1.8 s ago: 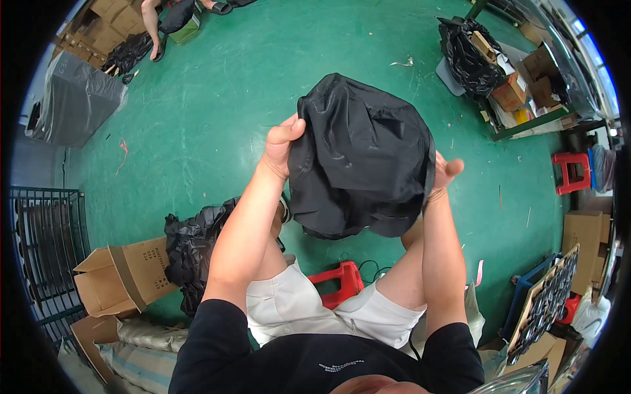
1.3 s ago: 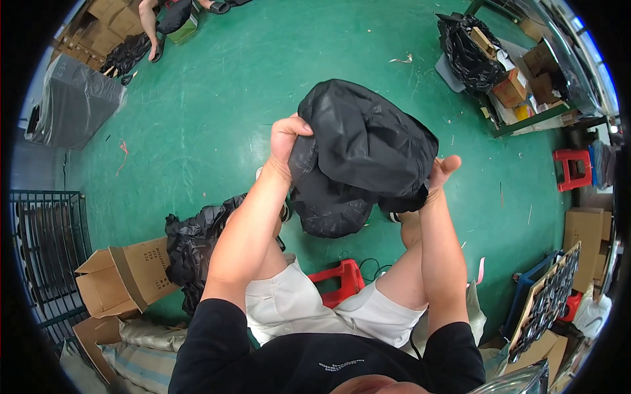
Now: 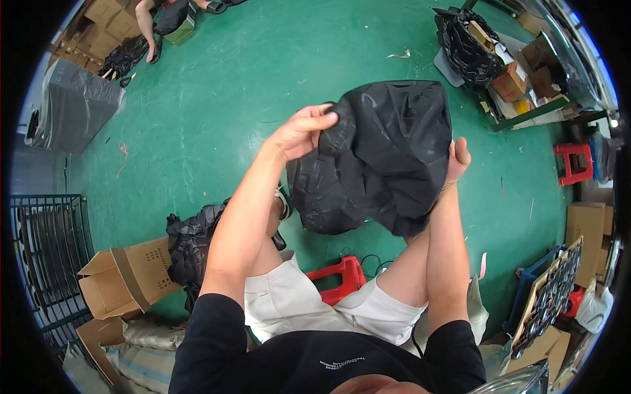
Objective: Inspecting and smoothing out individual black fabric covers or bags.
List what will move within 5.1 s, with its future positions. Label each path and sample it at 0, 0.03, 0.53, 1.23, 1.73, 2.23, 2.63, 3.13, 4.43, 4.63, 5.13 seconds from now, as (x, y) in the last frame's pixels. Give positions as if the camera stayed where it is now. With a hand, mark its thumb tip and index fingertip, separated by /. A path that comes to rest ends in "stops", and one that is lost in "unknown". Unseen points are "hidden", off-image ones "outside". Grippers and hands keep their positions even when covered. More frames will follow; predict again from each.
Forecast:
black fabric cover: (389, 153) (390, 150) (366, 116) (356, 119) (363, 129) (369, 112) (362, 105) (325, 61) (328, 163) stops
left hand: (332, 118)/(348, 115) (329, 111)/(346, 108) (287, 102)/(301, 73) (281, 86)/(303, 77) (299, 89)/(326, 91) (312, 92)/(336, 91) (307, 75)/(312, 76) (263, 59)/(275, 57) (304, 197)/(299, 203) (299, 199)/(299, 202) (304, 200)/(302, 206)
right hand: (474, 140)/(427, 116) (474, 141)/(429, 117) (463, 133)/(434, 107) (459, 122)/(418, 109) (429, 118)/(411, 111) (428, 108)/(411, 101) (408, 81)/(398, 76) (389, 58)/(382, 53) (365, 193)/(368, 195) (361, 199)/(360, 199) (362, 197)/(365, 203)

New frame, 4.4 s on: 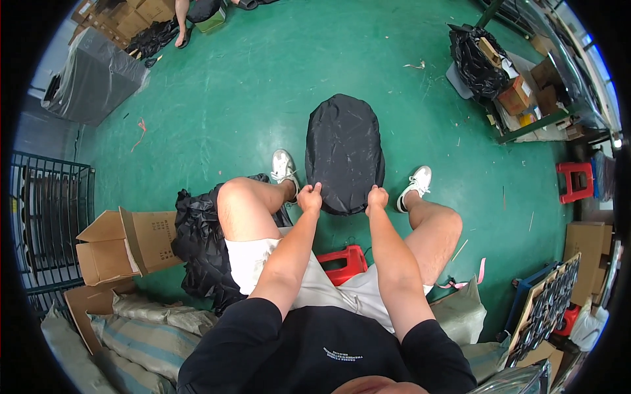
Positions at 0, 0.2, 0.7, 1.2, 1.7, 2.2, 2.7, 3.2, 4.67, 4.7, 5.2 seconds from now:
left hand: (318, 184)/(312, 190) (313, 186)/(312, 190) (317, 187)/(315, 193) (335, 160)/(319, 145) (350, 160)/(336, 140) (339, 136)/(334, 124) (331, 128)/(316, 114) (313, 149)/(305, 156) (244, 270)/(242, 268) (251, 276)/(249, 274) (245, 281)/(239, 276)
right hand: (375, 186)/(377, 189) (370, 192)/(369, 193) (372, 190)/(374, 196) (370, 193)/(382, 196) (365, 157)/(385, 148) (344, 148)/(353, 128) (358, 144)/(374, 128) (361, 148)/(377, 136) (429, 155)/(429, 151) (431, 157)/(431, 153) (426, 161)/(426, 158)

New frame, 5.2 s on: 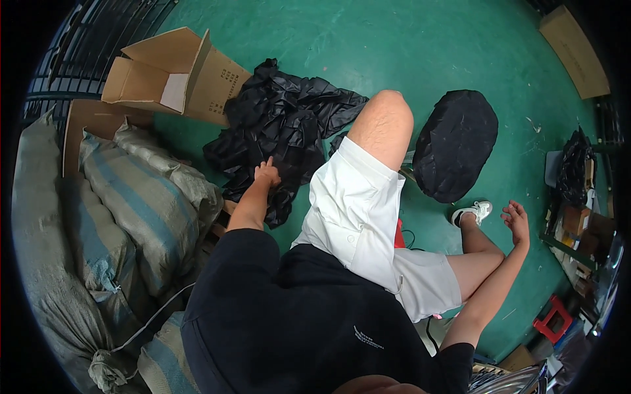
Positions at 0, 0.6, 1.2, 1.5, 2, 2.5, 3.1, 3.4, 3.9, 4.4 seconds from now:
black fabric cover: hidden (276, 154) outside (543, 108) (536, 180) (531, 150) (528, 153) (522, 145) (535, 146) (493, 104)
left hand: (278, 180)/(274, 171) (266, 170)/(267, 168) outside (518, 196)/(528, 196) (525, 132)/(519, 142) (529, 104)/(533, 105) (532, 117)/(531, 121) (518, 103)/(518, 100) (518, 115)/(515, 98) (489, 58)/(495, 69)
right hand: (510, 204)/(509, 201) (508, 204)/(508, 199) (489, 186)/(487, 178) (537, 153)/(514, 133) (539, 167)/(541, 160) (531, 178)/(530, 165) (541, 181)/(543, 166) (536, 177)/(540, 171) (552, 176)/(555, 184) (490, 150)/(494, 155)

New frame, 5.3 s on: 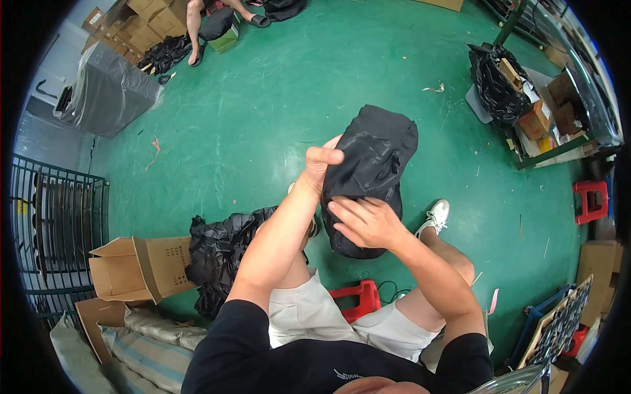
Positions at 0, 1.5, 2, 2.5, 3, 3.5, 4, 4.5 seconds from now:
black fabric cover: (371, 160) (409, 189) (418, 178) (408, 162) (393, 140) (407, 170) (405, 161) (390, 142)
left hand: (317, 127)/(374, 128) (382, 161)/(401, 174) (378, 167)/(390, 141) (356, 146)/(370, 119) (333, 123)/(345, 104) (323, 110)/(349, 104) (348, 120)/(358, 116) (327, 114)/(359, 112)
right hand: (344, 218)/(341, 205) (468, 167)/(447, 153) (480, 159)/(461, 147) (493, 174)/(463, 148) (462, 180)/(453, 146) (474, 176)/(444, 154) (473, 165)/(449, 146) (455, 154)/(449, 140)

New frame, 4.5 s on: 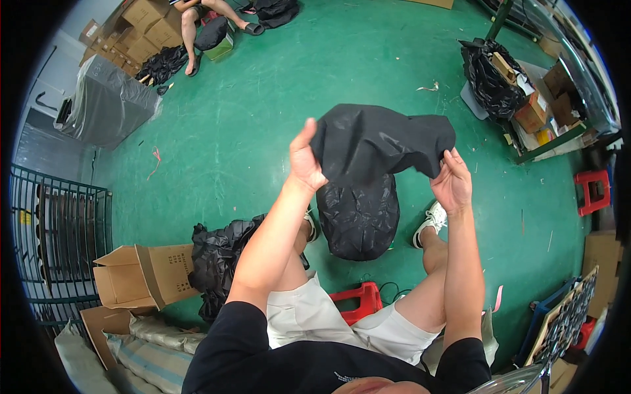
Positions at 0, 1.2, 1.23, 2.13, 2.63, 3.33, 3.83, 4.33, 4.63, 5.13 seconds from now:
black fabric cover: (380, 143) (360, 115) (360, 126) (360, 193) (355, 195) (358, 199) (354, 197) (356, 194) (357, 195) (350, 197)
left hand: (316, 119)/(348, 115) (330, 127)/(340, 128) (332, 142)/(340, 143) (343, 220)/(336, 220) (340, 234)/(335, 238) (360, 193)/(347, 173) unknown
right hand: (447, 152)/(441, 138) (417, 128)/(405, 124) (409, 142)/(400, 141) (390, 212)/(388, 220) (380, 226)/(381, 231) (382, 237)/(384, 237) (363, 165)/(369, 147) (374, 148)/(390, 134) (352, 173)/(351, 153) (367, 175)/(376, 156)

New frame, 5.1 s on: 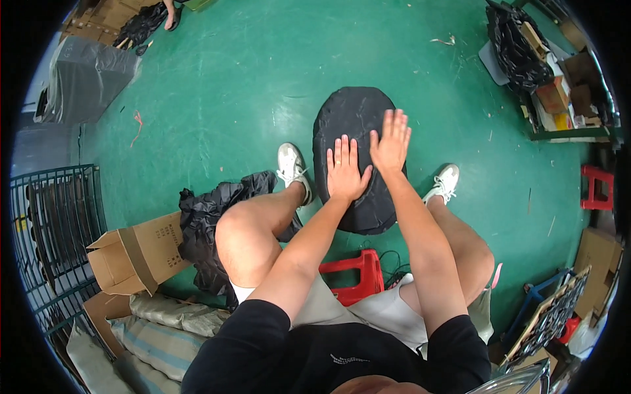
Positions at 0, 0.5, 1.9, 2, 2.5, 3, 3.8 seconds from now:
black fabric cover: (356, 160) (362, 158) (354, 174) stops
black fabric cover: hidden hidden (284, 221) (284, 221) (286, 216) (294, 216) (322, 86)
left hand: (371, 167)/(354, 139) (370, 164)/(357, 139) (280, 262)/(274, 255) (285, 255)/(278, 249) (302, 228)/(294, 222) (291, 226)/(290, 223) (297, 120)/(296, 97)
right hand: (376, 133)/(389, 112) (392, 176)/(403, 161) (418, 179)/(420, 166) (418, 180)/(419, 166) (425, 191)/(428, 172) (413, 188)/(417, 166) (406, 162)/(409, 132)

